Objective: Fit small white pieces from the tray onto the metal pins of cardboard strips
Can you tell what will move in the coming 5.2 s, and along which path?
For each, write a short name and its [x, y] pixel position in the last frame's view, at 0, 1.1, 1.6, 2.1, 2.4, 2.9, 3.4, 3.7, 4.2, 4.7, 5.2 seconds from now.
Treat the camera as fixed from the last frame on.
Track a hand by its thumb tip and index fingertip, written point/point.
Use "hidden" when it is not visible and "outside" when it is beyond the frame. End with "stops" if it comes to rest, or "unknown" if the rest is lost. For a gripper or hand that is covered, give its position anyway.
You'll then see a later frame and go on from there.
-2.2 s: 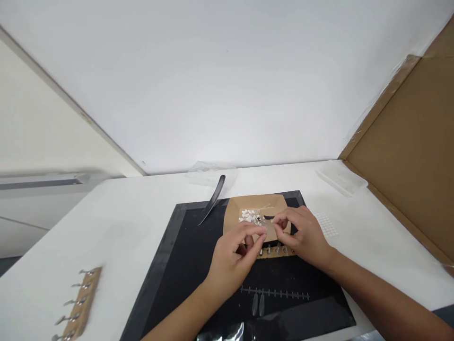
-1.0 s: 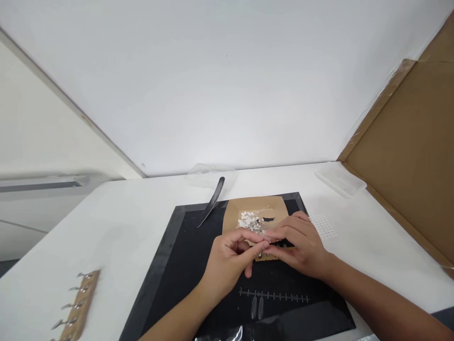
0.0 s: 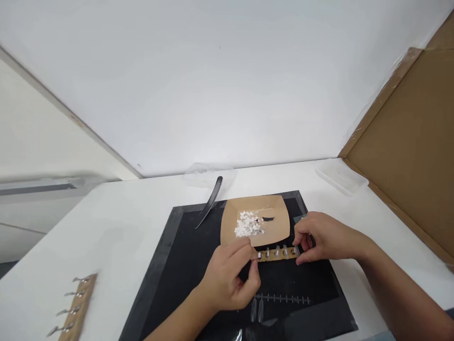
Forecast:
left hand: [254, 261]/[254, 271] [254, 261]/[256, 272] [254, 260]/[256, 271] [254, 258]/[256, 270] [255, 259]/[257, 269] [270, 265]/[279, 259] [271, 260]/[270, 264] [274, 259]/[275, 259] [273, 258]/[275, 260] [273, 263]/[279, 258] [272, 263]/[279, 256]
right hand: [298, 265]/[301, 250] [296, 264]/[300, 250] [299, 262]/[299, 251] [299, 259]/[299, 248] [298, 254]/[299, 248] [298, 251]/[298, 248] [297, 253]/[297, 248] [295, 251]/[297, 249] [296, 252]/[299, 250] [296, 254]/[300, 250] [296, 256]/[301, 250]

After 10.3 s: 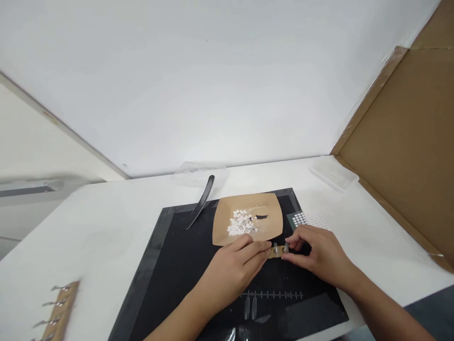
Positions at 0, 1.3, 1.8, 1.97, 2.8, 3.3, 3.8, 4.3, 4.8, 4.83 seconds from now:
left hand: [265, 259]/[273, 252] [266, 259]/[273, 252] [266, 258]/[272, 252] [265, 258]/[272, 253] [266, 258]/[272, 252] [266, 257]/[272, 253] [265, 257]/[272, 253] [270, 277]/[269, 275] [264, 320]/[263, 296] [264, 318]/[263, 295]
right hand: [285, 255]/[290, 246] [285, 255]/[290, 248] [284, 255]/[289, 247] [285, 254]/[290, 248] [288, 245]/[290, 249] [286, 247]/[295, 254] [287, 248]/[295, 254] [301, 228]/[308, 234] [299, 227]/[305, 231] [299, 227]/[304, 231]

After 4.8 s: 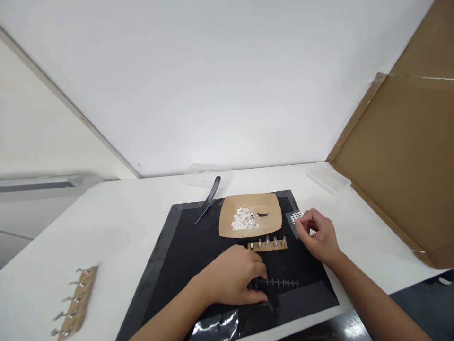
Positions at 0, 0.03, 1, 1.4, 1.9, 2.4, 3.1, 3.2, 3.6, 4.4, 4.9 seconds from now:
clear plastic sprue with nail tips: [267, 281] [267, 281] [271, 273] [267, 280] [263, 282] stops
small metal pin stand with white top: [252, 246] [252, 246] [252, 246] [252, 246] [252, 246] [252, 246] [253, 246] [253, 246] [253, 245] [255, 226] [255, 232]
left hand: [264, 304]/[263, 284] [264, 302]/[263, 284] [265, 278]/[266, 279] [264, 289]/[259, 284] [252, 249]/[251, 246] [250, 247]/[252, 249] [250, 246]/[253, 248] [249, 246]/[253, 248] [253, 245]/[252, 246] [250, 228]/[251, 230] [254, 235]/[256, 228]
right hand: [296, 222]/[301, 226] [296, 223]/[300, 226] [292, 258]/[288, 243] [284, 263]/[281, 253] [282, 248]/[279, 242] [281, 248]/[280, 245] [282, 246]/[279, 246] [281, 246]/[279, 245] [281, 247]/[278, 245] [255, 232]/[252, 230] [259, 234]/[260, 238]

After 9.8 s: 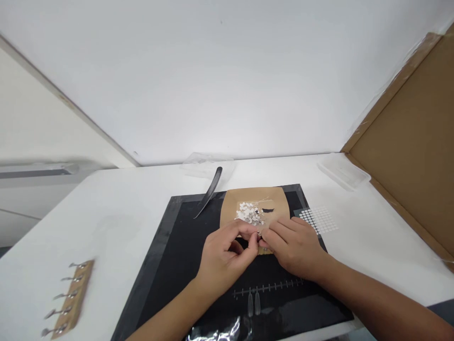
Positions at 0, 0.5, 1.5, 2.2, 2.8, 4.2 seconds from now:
small metal pin stand with white top: [260, 236] [260, 236] [262, 237] [261, 233] [259, 226] [254, 249]
left hand: [255, 234]/[261, 237] [258, 234]/[259, 238] [262, 235]/[260, 238] [259, 231]/[258, 237] [259, 228]/[257, 237] [247, 245]/[243, 253]
right hand: [260, 238]/[268, 241] [262, 240]/[266, 244] [263, 240]/[265, 244] [265, 237]/[262, 239] [271, 227]/[261, 230] [258, 246]/[254, 248]

